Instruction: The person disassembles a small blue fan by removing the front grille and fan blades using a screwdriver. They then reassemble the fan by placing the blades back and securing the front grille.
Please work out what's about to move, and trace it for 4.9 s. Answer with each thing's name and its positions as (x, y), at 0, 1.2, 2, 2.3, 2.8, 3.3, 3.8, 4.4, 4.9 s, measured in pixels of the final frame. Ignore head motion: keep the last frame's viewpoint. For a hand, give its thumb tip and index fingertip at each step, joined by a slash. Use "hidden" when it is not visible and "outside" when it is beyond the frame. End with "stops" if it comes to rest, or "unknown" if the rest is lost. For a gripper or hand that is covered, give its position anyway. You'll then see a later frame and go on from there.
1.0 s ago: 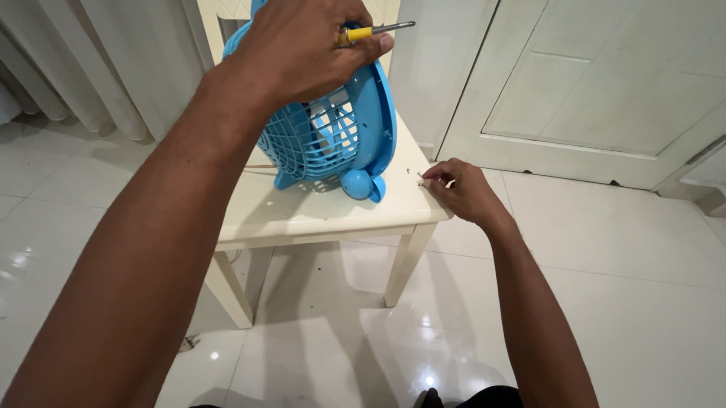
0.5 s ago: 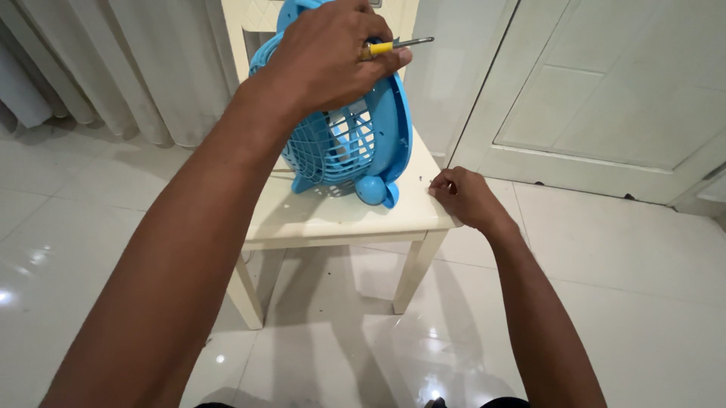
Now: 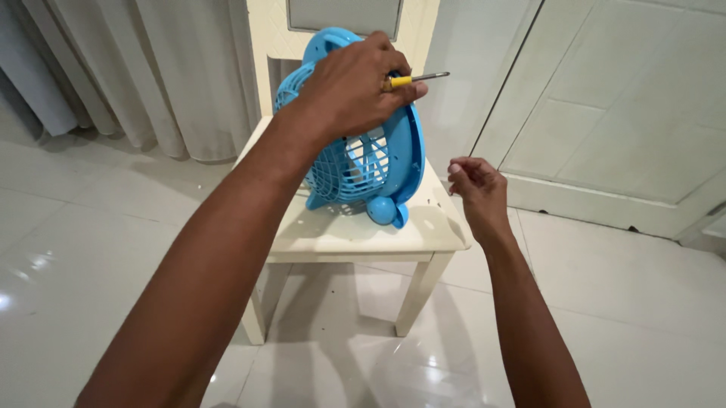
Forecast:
small blue fan: (349, 138) (339, 129) (342, 121) (338, 121) (337, 126) stops
blue front grille: (420, 147) (413, 135) (407, 122) (401, 117) stops
yellow-handled screwdriver: (404, 80) (403, 55) (368, 139) (364, 186) (342, 195) (351, 201) (356, 151) (350, 165) (318, 184)
left hand: (424, 90)/(401, 81) (411, 74)/(405, 70) (370, 135)/(373, 125) (356, 170)/(368, 163) (341, 175)/(352, 168) (349, 176)/(362, 167) (361, 171)/(350, 138) (346, 173)/(356, 143) (327, 188)/(306, 183)
right hand: (453, 168)/(450, 165) (417, 80)/(422, 76) (394, 176)/(400, 157) (396, 175)/(401, 156) (387, 185)/(393, 166) (382, 186)/(383, 164) stops

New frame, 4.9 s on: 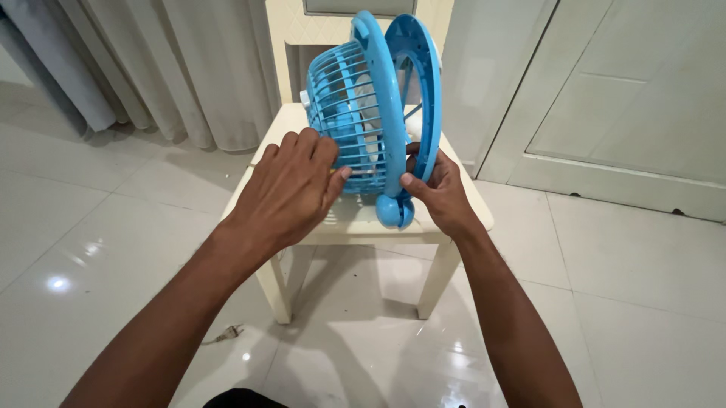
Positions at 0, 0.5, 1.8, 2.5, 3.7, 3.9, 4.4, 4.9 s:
yellow-handled screwdriver: (338, 171) (350, 164) (359, 164) (365, 159) (370, 163) stops
left hand: (346, 175)/(326, 170) (337, 174)/(330, 169) (345, 180)/(345, 165) (340, 180)/(355, 151) stops
right hand: (401, 176)/(404, 151) (401, 174)/(405, 150) (399, 174)/(402, 151) (406, 170)/(424, 133) (431, 163)/(427, 133) stops

